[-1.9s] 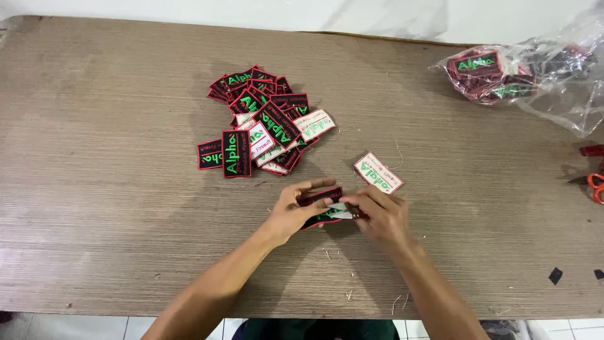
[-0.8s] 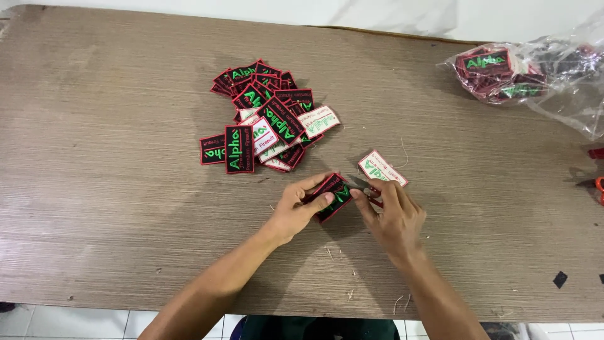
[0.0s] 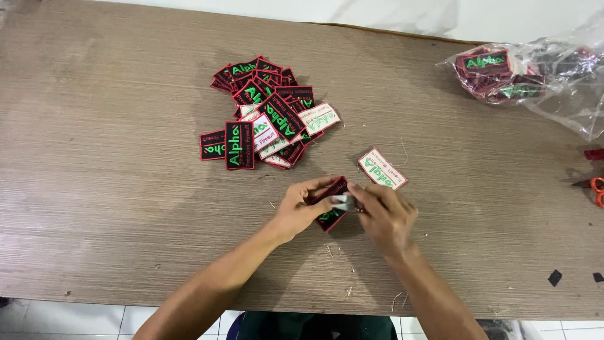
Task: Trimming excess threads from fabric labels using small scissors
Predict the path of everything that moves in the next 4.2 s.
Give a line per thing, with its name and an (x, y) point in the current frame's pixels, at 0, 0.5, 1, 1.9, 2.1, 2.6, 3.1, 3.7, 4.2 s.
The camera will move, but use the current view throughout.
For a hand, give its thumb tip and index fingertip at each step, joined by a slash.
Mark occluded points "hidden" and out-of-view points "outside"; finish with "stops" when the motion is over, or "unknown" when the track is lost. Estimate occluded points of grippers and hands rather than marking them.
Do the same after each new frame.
small red-handled thread snips: (353, 203) (378, 193) (366, 189) (367, 196) (367, 196) (360, 199) (367, 200) (364, 202) (385, 181)
right hand: (357, 201)/(358, 191) (370, 195)/(378, 186) (357, 191)/(370, 186) (350, 194)/(366, 193) (354, 195)/(367, 194) (348, 201)/(363, 198) (354, 201)/(368, 198) (351, 201)/(363, 200) (365, 172)/(357, 178)

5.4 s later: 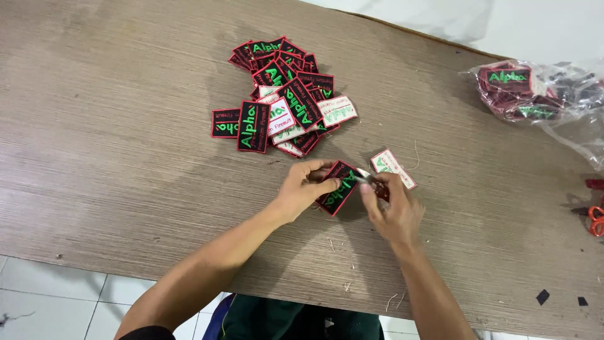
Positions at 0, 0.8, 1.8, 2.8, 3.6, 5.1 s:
black Alpha fabric label with red border: (337, 187) (343, 181) (355, 195) (356, 200) (337, 202) (340, 187)
small red-handled thread snips: (375, 183) (371, 184) (395, 189) (414, 176) (372, 193) (371, 186)
left hand: (344, 181)/(339, 162) (341, 176)/(343, 161) (348, 190)/(346, 165) (353, 203)/(352, 195) (349, 187)/(348, 184) (346, 183)/(343, 167)
right hand: (366, 184)/(376, 180) (362, 186)/(378, 182) (377, 181)/(392, 177) (402, 168)/(387, 173) (361, 193)/(376, 189) (358, 185)/(377, 185)

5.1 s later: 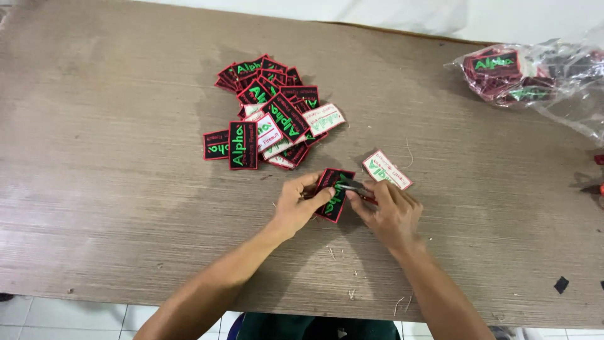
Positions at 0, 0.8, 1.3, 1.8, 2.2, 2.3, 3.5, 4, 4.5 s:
small red-handled thread snips: (361, 190) (367, 195) (360, 185) (359, 189) (362, 187) (362, 186) (363, 205) (362, 191) (360, 193)
right hand: (348, 191)/(367, 188) (355, 193)/(366, 194) (349, 189)/(362, 181) (347, 189)/(362, 185) (349, 188)/(364, 183) (349, 188)/(364, 183) (343, 215)/(357, 196) (349, 193)/(361, 186) (347, 194)/(360, 189)

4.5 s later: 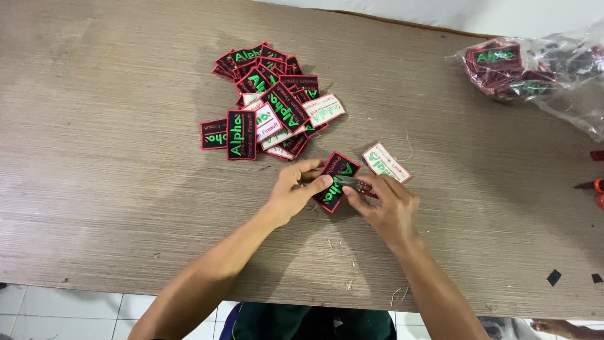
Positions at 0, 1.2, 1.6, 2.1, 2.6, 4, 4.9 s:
black Alpha fabric label with red border: (335, 181) (344, 189) (336, 180) (337, 180) (338, 187) (332, 194) (329, 188)
small red-handled thread snips: (360, 186) (396, 179) (364, 177) (361, 180) (364, 187) (374, 194) (360, 183)
left hand: (335, 178)/(331, 161) (335, 185)/(336, 175) (336, 180)/(335, 166) (337, 178)/(336, 173) (336, 181)/(320, 198) (332, 180)/(332, 188) (335, 180)/(326, 193)
right hand: (347, 187)/(360, 181) (386, 166)/(388, 162) (353, 180)/(368, 172) (351, 183)/(366, 177) (354, 188)/(365, 184) (355, 186)/(355, 189) (353, 187)/(366, 182)

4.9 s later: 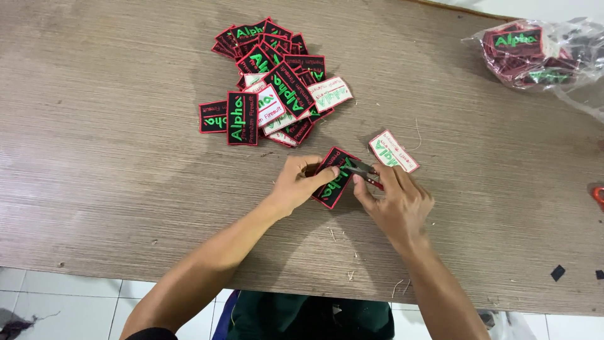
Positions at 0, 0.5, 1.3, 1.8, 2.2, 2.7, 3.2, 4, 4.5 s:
black Alpha fabric label with red border: (334, 178) (340, 184) (350, 178) (338, 162) (348, 167) (350, 166) (351, 169) stops
small red-handled thread snips: (366, 173) (380, 177) (382, 164) (369, 170) (360, 173) (364, 170) (368, 175) stops
left hand: (342, 169)/(331, 183) (346, 176)/(340, 183) (344, 185)/(341, 188) (339, 166)/(338, 158) (340, 171)/(334, 144) (336, 168)/(332, 138) stops
right hand: (359, 177)/(373, 173) (345, 182)/(370, 158) (361, 158)/(362, 175) (361, 173)/(374, 166) (350, 176)/(366, 167) (357, 175)/(371, 169) (356, 174)/(369, 174) (360, 178)/(376, 172) (361, 180)/(376, 174)

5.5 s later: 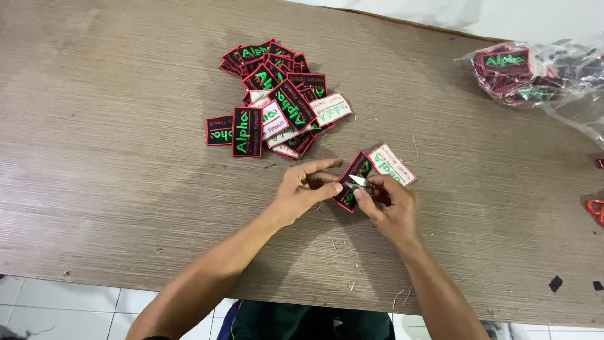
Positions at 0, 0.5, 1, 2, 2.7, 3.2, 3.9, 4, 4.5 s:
black Alpha fabric label with red border: (354, 181) (355, 189) (352, 195) (355, 178) (356, 173) (354, 175) (354, 179) (354, 177) (358, 187)
small red-handled thread snips: (369, 186) (370, 190) (369, 194) (381, 178) (365, 185) (366, 188) (362, 189) (361, 189) (390, 184)
left hand: (342, 188)/(340, 159) (343, 188)/(343, 162) (341, 184)/(344, 168) (340, 187)/(340, 184) (343, 186)/(342, 168) (344, 184)/(343, 175) stops
right hand: (355, 190)/(366, 184) (360, 192)/(374, 186) (358, 198)/(372, 191) (378, 183)/(389, 179) (357, 188)/(371, 184) (355, 186)/(367, 186) (350, 190)/(365, 197) (351, 189)/(367, 196) (370, 179)/(381, 182)

